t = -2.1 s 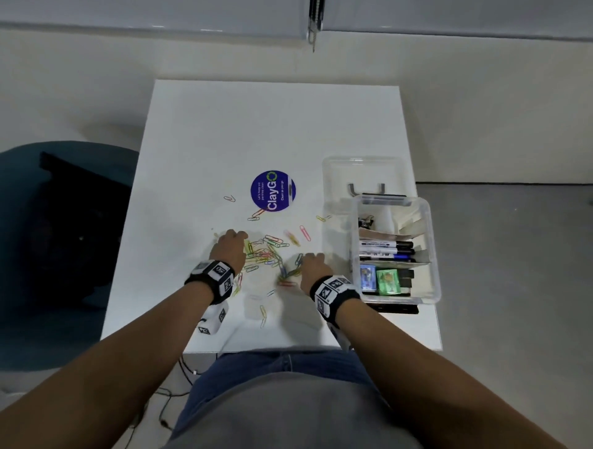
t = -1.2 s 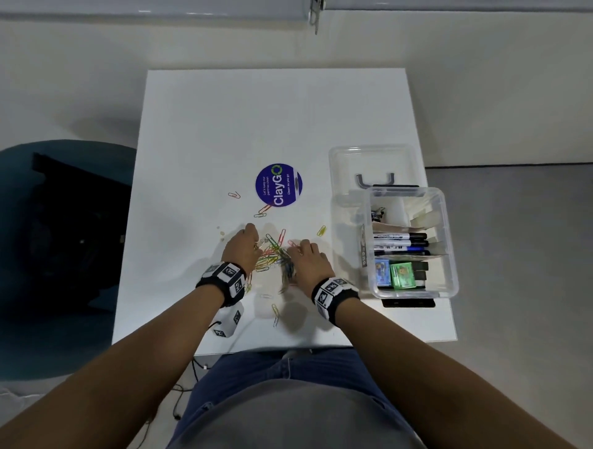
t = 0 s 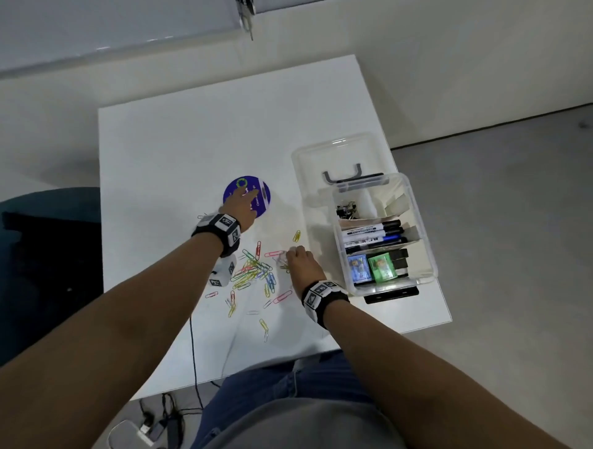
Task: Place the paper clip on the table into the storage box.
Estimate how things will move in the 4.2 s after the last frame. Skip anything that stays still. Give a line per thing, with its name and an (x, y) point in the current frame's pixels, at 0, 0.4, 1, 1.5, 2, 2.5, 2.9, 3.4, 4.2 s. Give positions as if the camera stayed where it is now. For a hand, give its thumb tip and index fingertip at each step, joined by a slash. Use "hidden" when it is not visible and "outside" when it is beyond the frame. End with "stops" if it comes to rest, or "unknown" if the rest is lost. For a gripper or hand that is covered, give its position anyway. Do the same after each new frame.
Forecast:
pile of colored paper clips: (255, 273) (255, 273) (255, 273) (255, 273) (255, 273) (255, 273) (255, 273) (255, 273) (228, 288)
bunch of yellow-green paper clips: hidden (290, 254) (314, 216) hidden hidden hidden hidden hidden hidden
bunch of orange paper clips: hidden hidden (261, 257) (325, 206) (406, 172) hidden hidden hidden hidden
left hand: (253, 212)/(254, 192) (266, 287)/(261, 254) (255, 259)/(260, 254) (321, 215)/(326, 206) (404, 181)/(410, 174) (351, 184)/(361, 184) (254, 287)/(239, 283) (251, 289)/(241, 291) (239, 303)/(221, 260)
right hand: (301, 271)/(289, 255) (297, 261)/(292, 254) (317, 221)/(315, 218) (391, 199)/(390, 187) (420, 214)/(413, 197) (418, 215)/(412, 199) (303, 258)/(293, 253) (286, 265)/(281, 258) (275, 294)/(274, 259)

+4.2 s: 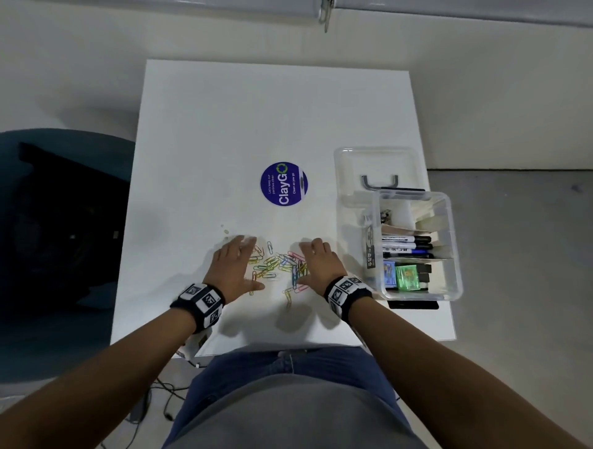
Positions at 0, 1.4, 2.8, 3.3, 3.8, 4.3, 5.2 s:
pile of colored paper clips: (276, 266) hidden (277, 269) (277, 267) (284, 264) (291, 271) (291, 271)
bunch of yellow-green paper clips: hidden hidden hidden hidden hidden (294, 236) (443, 199)
bunch of blue paper clips: hidden hidden hidden hidden hidden (348, 225) (443, 202)
left hand: (264, 284)/(252, 238) (385, 219)/(390, 215) (248, 281)/(234, 271) (274, 285)/(266, 248) (266, 264)/(267, 262) (288, 241)/(291, 239) (438, 203)/(440, 202)
right hand: (299, 282)/(304, 249) (429, 190)/(438, 186) (332, 280)/(332, 258) (286, 291)/(289, 255) (303, 265)/(299, 261) (349, 232)/(351, 229) (446, 211)/(442, 207)

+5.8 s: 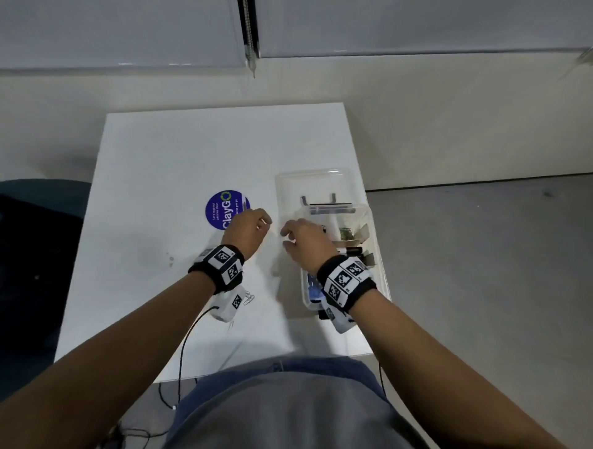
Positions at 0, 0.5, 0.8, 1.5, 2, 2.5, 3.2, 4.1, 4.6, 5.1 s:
pile of colored paper clips: (218, 289) (218, 289) (217, 288) (225, 285) (232, 290) stops
bunch of pink paper clips: hidden hidden hidden hidden (235, 268) (330, 212) hidden hidden hidden hidden
left hand: (265, 224)/(269, 224) (200, 302)/(192, 298) (208, 294)/(210, 288) (213, 293)/(215, 284) (208, 290)/(208, 286) (286, 233)/(283, 231) (318, 226)/(323, 222) (213, 315)/(213, 314) (197, 304)/(202, 302) (208, 291)/(209, 289)
right hand: (288, 242)/(283, 234) (260, 299)/(251, 284) (239, 294)/(236, 285) (241, 285)/(236, 280) (240, 269)/(241, 268) (330, 213)/(334, 214) (346, 220)/(341, 215) (232, 290)/(234, 267) (242, 285)/(239, 278) (254, 283)/(248, 272)

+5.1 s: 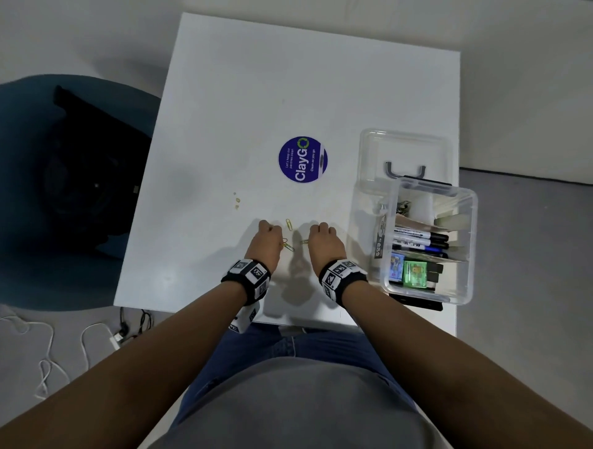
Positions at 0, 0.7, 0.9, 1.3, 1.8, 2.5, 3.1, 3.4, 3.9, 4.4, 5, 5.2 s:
yellow paper clips: hidden (291, 227) (343, 213) (478, 201) hidden hidden hidden hidden hidden hidden hidden hidden
left hand: (275, 243)/(276, 241) (281, 233)/(280, 232) (337, 220)/(332, 218) (464, 206)/(467, 204) (404, 186)/(410, 186) (265, 216)/(257, 207) (264, 213)/(267, 210) (268, 198)/(255, 193) (287, 224)/(289, 218) (285, 230)/(282, 230) (451, 200)/(446, 199) (463, 201)/(457, 206)
right hand: (322, 245)/(316, 233) (326, 232)/(326, 234) (373, 213)/(372, 206) (493, 205)/(492, 201) (451, 199)/(444, 192) (311, 256)/(308, 249) (312, 243)/(313, 235) (314, 246)/(314, 240) (305, 246)/(304, 245) (305, 248)/(304, 244) (464, 205)/(468, 205) (469, 212)/(464, 204)

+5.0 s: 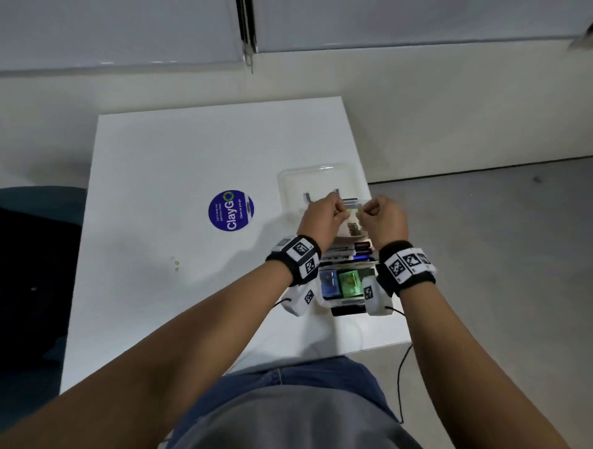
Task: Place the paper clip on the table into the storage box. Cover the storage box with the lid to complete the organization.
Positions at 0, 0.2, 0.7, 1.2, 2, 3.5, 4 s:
clear plastic storage box: (347, 255) (347, 255) (345, 252) (329, 255) (252, 270) stops
clear lid with black handle: (320, 189) (320, 189) (320, 189) (312, 175) (228, 194) (258, 247) (257, 249)
left hand: (346, 212)/(343, 212) (361, 210)/(360, 215) (299, 218)/(297, 213) (282, 187)/(281, 184) (135, 151)/(143, 157) (225, 241)/(200, 244) (220, 239)/(199, 244)
right hand: (361, 213)/(363, 212) (372, 217)/(368, 212) (383, 228)/(381, 223) (360, 234)/(351, 221) (264, 167)/(271, 167) (288, 238)/(308, 225) (287, 236)/(307, 220)

